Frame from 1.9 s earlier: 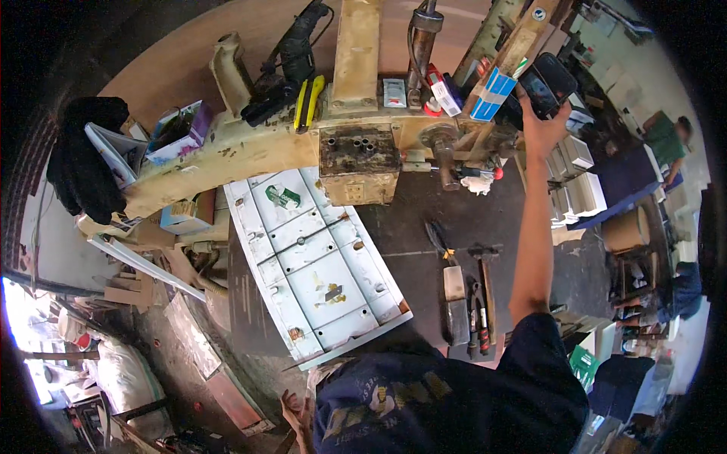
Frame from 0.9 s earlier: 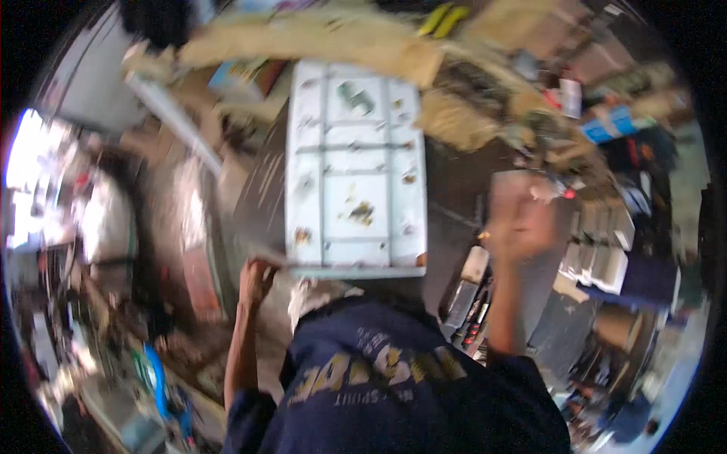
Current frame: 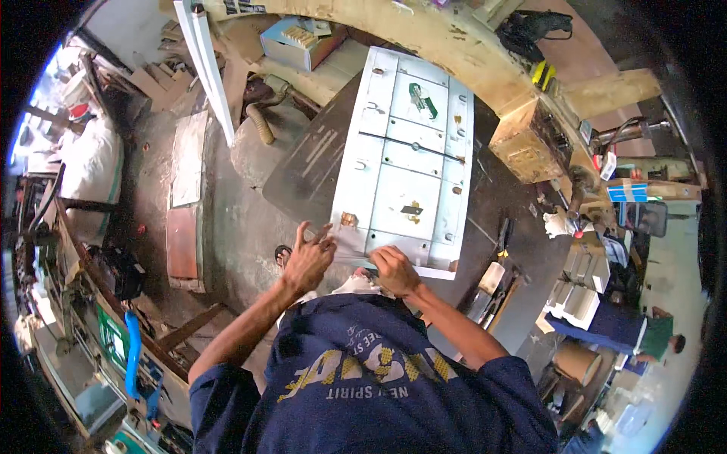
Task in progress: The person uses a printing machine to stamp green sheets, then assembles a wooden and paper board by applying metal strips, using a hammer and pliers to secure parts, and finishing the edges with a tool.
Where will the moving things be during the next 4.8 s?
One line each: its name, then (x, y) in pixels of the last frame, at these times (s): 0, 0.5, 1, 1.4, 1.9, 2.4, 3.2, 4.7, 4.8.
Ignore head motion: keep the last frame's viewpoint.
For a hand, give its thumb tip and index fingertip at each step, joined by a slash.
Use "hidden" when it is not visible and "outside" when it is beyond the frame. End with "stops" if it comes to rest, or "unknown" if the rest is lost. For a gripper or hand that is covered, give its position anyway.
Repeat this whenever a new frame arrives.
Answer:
short notched metal strip: (381, 263) (403, 167) (152, 112) (72, 154) (46, 265) (76, 314) (74, 279) stops
curved metal shear lever: hidden (51, 199) (51, 199) (51, 199) (51, 199) (51, 199) (61, 198) (39, 209) (37, 212)
left hand: (325, 260)/(328, 245) (195, 194)/(194, 169) (98, 130)/(104, 122) (53, 153)/(57, 152) (31, 239)/(33, 244) (55, 290)/(57, 296) (36, 269)/(41, 276) (62, 302)/(65, 304) (57, 303)/(59, 307)
right hand: (371, 267)/(375, 257) (360, 191)/(363, 198) (115, 142)/(124, 123) (113, 63)/(120, 33) (84, 140)/(78, 142) (52, 184)/(56, 182) (61, 184)/(72, 180) (37, 174)/(37, 178) (34, 186)/(37, 178)

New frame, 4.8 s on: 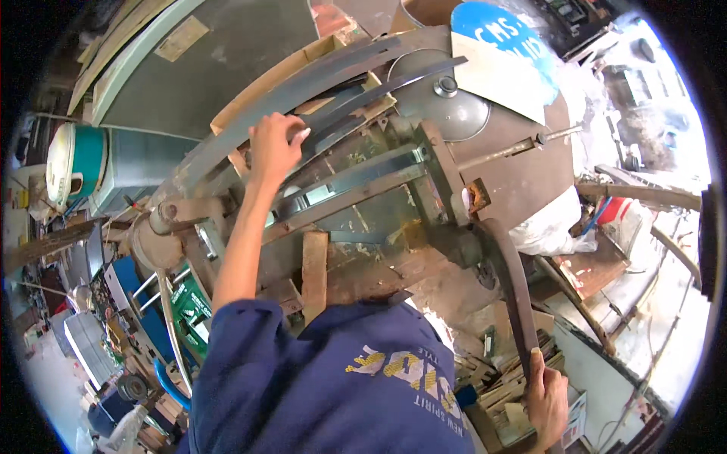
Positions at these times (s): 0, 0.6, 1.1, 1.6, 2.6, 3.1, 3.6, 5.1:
short notched metal strip: (346, 182) (344, 188) (356, 192) (355, 195) (344, 179) (251, 158) (326, 185) (354, 192)
long dark metal strip: (341, 111) (363, 100) stops
curved metal shear lever: (516, 293) (523, 286) (510, 304) (509, 309) (472, 287) (479, 286) (505, 295) (505, 307)
left hand: (306, 126)/(298, 124) (389, 165)/(381, 160) (388, 170)/(382, 170) (390, 168)/(383, 170) (380, 163)/(368, 157) (200, 119)/(196, 116) (246, 222)/(248, 227) (393, 170)/(377, 172)
right hand: (533, 365)/(541, 357) (555, 363)/(560, 365) (541, 383)/(554, 378) (533, 378)/(540, 379) (471, 330)/(473, 325) (481, 332)/(485, 320) (518, 365)/(519, 380) (533, 373)/(539, 385)

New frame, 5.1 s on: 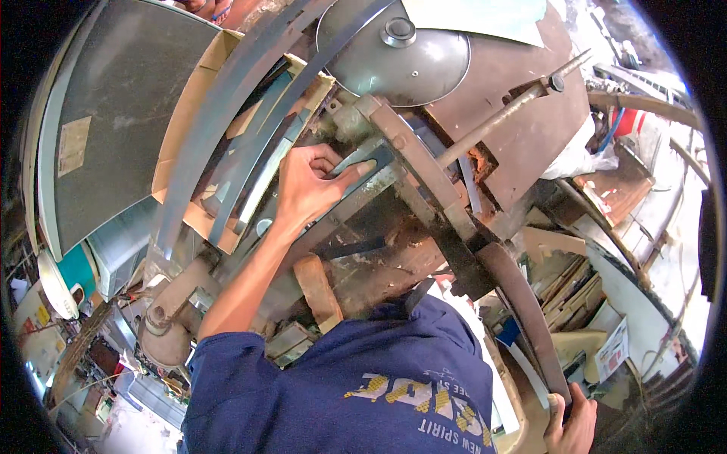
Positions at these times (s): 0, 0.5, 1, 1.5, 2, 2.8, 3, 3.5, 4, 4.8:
short notched metal strip: (332, 193) (330, 188) (333, 187) (315, 182) (516, 407) outside (318, 452) outside outside (256, 443)
curved metal shear lever: (527, 318) (523, 315) (520, 312) (481, 260) (505, 307) stops
left hand: (362, 169)/(344, 177) (359, 169)/(339, 176) (363, 170)/(343, 178) (337, 155)/(323, 150) (507, 391)/(513, 391) outside/(351, 451) (317, 453)/(316, 449) outside outside/(222, 453) outside
right hand: (553, 393)/(563, 390) (542, 403)/(562, 392) (547, 390)/(563, 383) (494, 302)/(500, 302) (518, 420)/(533, 417) outside (271, 436)/(260, 437) (236, 406)/(226, 405) outside/(223, 453) (244, 437)/(243, 432)

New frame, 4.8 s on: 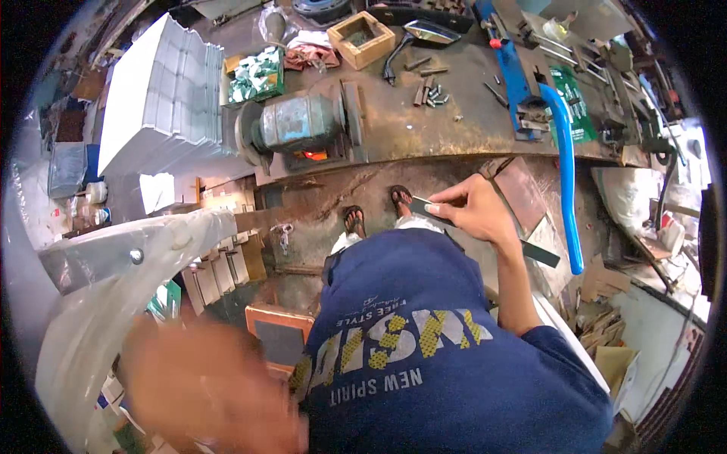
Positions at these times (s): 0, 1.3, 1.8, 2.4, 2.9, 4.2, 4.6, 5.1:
short notched metal strip: (483, 233) (413, 159) (441, 172) (453, 203) (432, 200) (365, 338) (400, 411) (378, 406)
left hand: (252, 384)/(254, 345) (399, 257)/(406, 227) (371, 232)/(375, 221) (304, 143)/(336, 162) (302, 126)/(322, 148) (418, 359)/(412, 362) (438, 403)/(427, 405) (410, 399)/(406, 401)
right hand: (432, 211)/(431, 202) (415, 95)/(419, 81) (520, 106)/(509, 116) (405, 164)/(404, 157) (390, 146)/(393, 142) (342, 319)/(333, 318) (387, 414)/(381, 409) (349, 410)/(344, 427)

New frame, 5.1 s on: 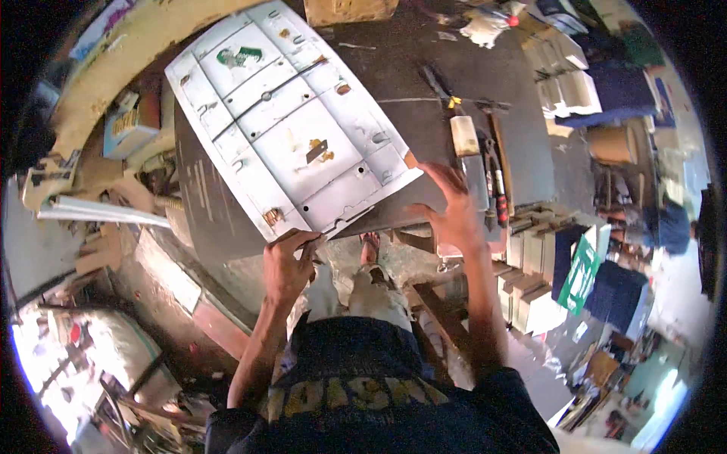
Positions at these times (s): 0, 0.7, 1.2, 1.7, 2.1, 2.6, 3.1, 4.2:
short notched metal strip: (361, 212) (364, 217) (367, 215) (364, 213) (368, 212) (370, 214) (364, 224) (394, 221)
black and cream block mallet: (469, 159) (469, 159) (469, 159) (469, 159) (447, 178) (389, 216) (389, 222) (400, 231)
left hand: (312, 243)/(317, 235) (321, 243)/(324, 225) (323, 239)/(329, 223) (325, 235)/(332, 221) (330, 234)/(338, 220) (341, 230)/(349, 216) (314, 254)/(317, 244) (314, 255)/(292, 237)
right hand: (412, 205)/(421, 163) (410, 181)/(401, 177) (414, 176)/(404, 173) (467, 167)/(490, 142) (434, 219)/(465, 184) (397, 245)/(411, 204) (393, 253)/(406, 212) (398, 265)/(425, 223)

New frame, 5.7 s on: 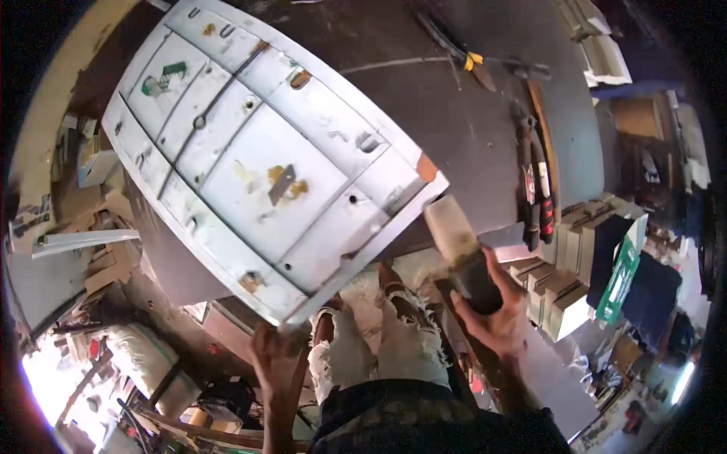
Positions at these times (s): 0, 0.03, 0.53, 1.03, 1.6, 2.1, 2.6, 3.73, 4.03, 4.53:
white wooden die board: (256, 159) (258, 158) (271, 153) (270, 132) (267, 144) (260, 136) (270, 129) (261, 134) (270, 128) (268, 130)
black and cream block mallet: (463, 253) (468, 248) (551, 120) (574, 128) (516, 102) (535, 253) (521, 92) outside (488, 58) (565, 104)
left hand: (272, 332)/(265, 311) (279, 336)/(274, 314) (355, 312)/(353, 233) (375, 260)/(360, 177) (368, 258)/(355, 196) (378, 241)/(358, 180) (386, 247)/(355, 168) (378, 243)/(343, 192) (384, 242)/(356, 190) (380, 237)/(352, 186)
right hand: (464, 298)/(491, 242) (466, 294)/(495, 237) (556, 100)/(580, 81) (582, 103)/(607, 68) (538, 81)/(539, 52) (539, 271)/(568, 198) (557, 71)/(535, 32) unknown

